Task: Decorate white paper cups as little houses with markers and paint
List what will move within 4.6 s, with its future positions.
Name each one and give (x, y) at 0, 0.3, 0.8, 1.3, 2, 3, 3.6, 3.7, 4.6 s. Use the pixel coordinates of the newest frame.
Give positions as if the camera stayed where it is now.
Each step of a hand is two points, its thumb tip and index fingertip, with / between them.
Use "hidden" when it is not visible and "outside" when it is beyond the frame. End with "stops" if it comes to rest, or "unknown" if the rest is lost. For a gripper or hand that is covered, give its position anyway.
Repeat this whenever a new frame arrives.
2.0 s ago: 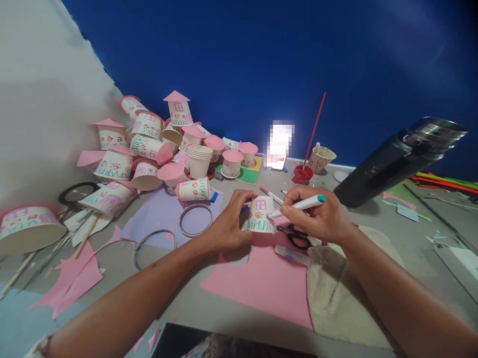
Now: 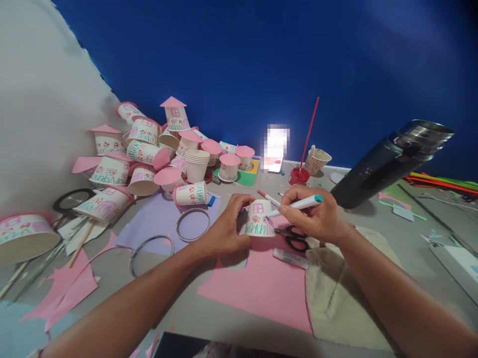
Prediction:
white paper cup with house drawings: (260, 219) (258, 214) (254, 206) (252, 202) (256, 206) (259, 209) (259, 206) (257, 208) (249, 204)
white marker with teal end: (296, 206) (303, 201) (302, 181) (308, 181) (283, 192) (278, 192) (285, 189) (298, 186) (296, 184)
left hand: (256, 235)/(259, 203) (252, 233)/(256, 200) (251, 222)/(251, 190) (251, 220)/(247, 188) (253, 221)/(244, 185) (255, 224)/(252, 192) (251, 223)/(253, 190) (250, 223)/(252, 191) (251, 216)/(245, 182)
right hand: (283, 206)/(287, 212) (288, 200)/(291, 206) (291, 180)/(284, 179) (293, 180)/(293, 184) (269, 220)/(265, 183) (266, 229)/(259, 185) (272, 217)/(267, 182) (279, 198)/(275, 178) (282, 190)/(276, 178)

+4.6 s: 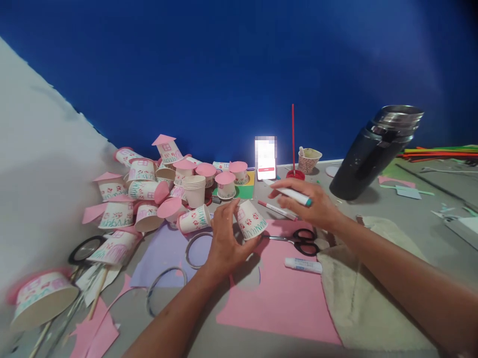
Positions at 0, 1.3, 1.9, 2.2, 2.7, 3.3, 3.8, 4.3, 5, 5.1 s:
white paper cup with house drawings: (251, 220) (255, 223) (256, 224) (256, 225) stops
white marker with teal end: (289, 193) (293, 208) (287, 214) (289, 211) (287, 216) (286, 217) (287, 216) (295, 206) (289, 212) (291, 211)
left hand: (256, 231)/(242, 199) (256, 237)/(249, 209) (253, 241)/(251, 210) (253, 241)/(251, 211) (255, 241)/(252, 211) (256, 242)/(254, 212) (256, 241)/(253, 213) (251, 240)/(249, 209) (252, 242)/(252, 212) (252, 242)/(252, 212)
right hand: (277, 201)/(270, 190) (278, 212)/(275, 215) (274, 220)/(272, 224) (275, 217)/(272, 220) (275, 221)/(272, 224) (274, 222)/(272, 227) (273, 222)/(272, 225) (282, 211)/(281, 214) (278, 217)/(276, 221) (278, 216)/(276, 219)

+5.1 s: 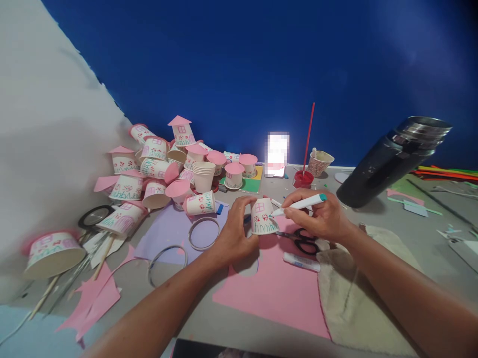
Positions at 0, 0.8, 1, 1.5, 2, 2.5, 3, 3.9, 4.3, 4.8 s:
white paper cup with house drawings: (264, 217) (263, 218) (263, 217) (264, 213) (265, 213) (266, 214) (267, 215) (262, 214) (253, 211) (267, 209)
white marker with teal end: (299, 206) (294, 211) (296, 208) (308, 198) (309, 200) (308, 198) (309, 199) (322, 185) (306, 189) (280, 195)
left hand: (254, 232)/(259, 202) (256, 234)/(259, 205) (256, 232)/(259, 204) (256, 231)/(258, 200) (259, 231)/(259, 200) (259, 233)/(260, 201) (258, 234)/(260, 201) (257, 232)/(257, 195) (248, 225)/(250, 196) (264, 232)/(258, 194)
right hand: (286, 209)/(283, 212) (281, 215)/(279, 220) (283, 211)/(280, 216) (293, 202)/(291, 206) (292, 204)/(291, 208) (293, 203)/(292, 206) (292, 203)/(291, 206) (304, 184)/(302, 189) (289, 198)/(284, 184) (274, 226)/(264, 195)

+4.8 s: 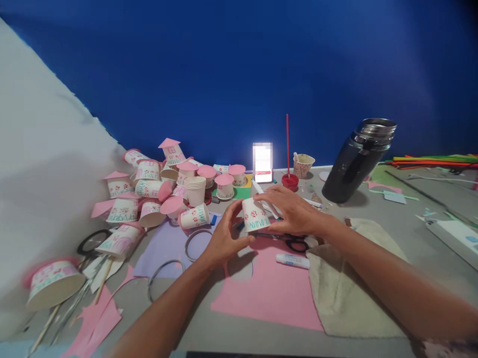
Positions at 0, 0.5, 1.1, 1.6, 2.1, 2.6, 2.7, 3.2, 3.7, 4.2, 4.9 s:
white marker with teal end: (265, 200) (286, 178) (308, 181) (287, 183) (265, 195) (261, 202) (261, 205) (270, 211) (285, 188) (287, 193) (287, 193)
dark blue marker cap: hidden hidden (244, 227) (242, 220) (241, 212) (245, 216) (247, 218) (248, 223) (270, 178) (272, 190) (273, 188)
left hand: (255, 237)/(246, 202) (250, 224)/(255, 202) (278, 263)/(284, 264) (240, 227)/(243, 229) (242, 214)/(245, 211) (246, 217)/(253, 215) (249, 219)/(255, 217) (249, 224)/(257, 225) (260, 230)/(261, 205) (255, 222)/(251, 191) (252, 225)/(247, 194)
right hand: (263, 230)/(250, 202) (273, 201)/(272, 168) (289, 170)/(288, 176) (283, 169)/(285, 177) (270, 191)/(270, 198) (262, 206)/(263, 209) (261, 209)/(262, 211) (259, 217)/(263, 223) (286, 185)/(281, 186) (288, 192)/(285, 194) (297, 186)/(293, 187)

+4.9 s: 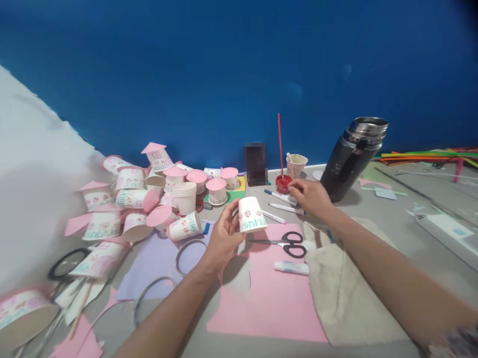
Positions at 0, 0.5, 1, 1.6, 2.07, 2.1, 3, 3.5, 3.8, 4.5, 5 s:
white paper cup with house drawings: (252, 215) (243, 213) (243, 212) (236, 210) (243, 216) (243, 216) (247, 222) (247, 215) (240, 212) (235, 217) (231, 221)
white marker with pink end: (283, 208) (283, 208) (283, 208) (283, 208) (276, 207) (276, 207) (313, 180) (297, 194) (291, 196) (268, 192) (240, 224)
left hand: (248, 234)/(241, 200) (241, 227)/(230, 201) (244, 226)/(232, 203) (238, 223)/(225, 203) (247, 229)/(239, 208) (248, 228)/(239, 208) (218, 229)/(220, 237) (243, 233)/(244, 203) (238, 224)/(234, 193) (234, 231)/(231, 201) (237, 235)/(232, 206)
right hand: (292, 188)/(288, 189) (302, 188)/(300, 192) (293, 201)/(294, 203) (291, 212)/(294, 212) (280, 216)/(283, 218) (279, 214)/(282, 216) (307, 159)/(301, 178) (293, 173)/(278, 190) (282, 185)/(277, 197) (268, 184)/(273, 193) (251, 219)/(255, 224)

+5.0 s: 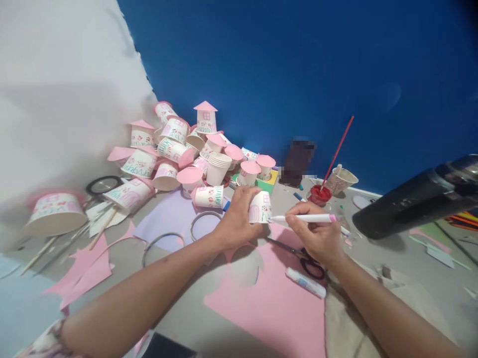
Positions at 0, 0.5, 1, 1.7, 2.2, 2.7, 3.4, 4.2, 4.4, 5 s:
white paper cup with house drawings: (260, 208) (261, 209) (261, 210) (262, 211) (266, 211) (266, 211) (269, 209) stops
white marker with pink end: (305, 219) (301, 223) (304, 221) (306, 219) (309, 219) (310, 219) (320, 214) (321, 212) (316, 215) (319, 212)
left hand: (259, 224)/(265, 194) (262, 228)/(265, 197) (264, 229)/(266, 198) (266, 230)/(266, 198) (270, 231)/(266, 197) (270, 232)/(265, 198) (264, 226)/(265, 196) stops
right hand: (287, 216)/(288, 223) (283, 221)/(285, 229) (287, 219)/(287, 227) (290, 216)/(291, 224) (293, 216)/(295, 226) (293, 216)/(295, 226) (302, 210)/(303, 219) (301, 210)/(303, 219) (297, 213)/(299, 221) (302, 210)/(304, 218)

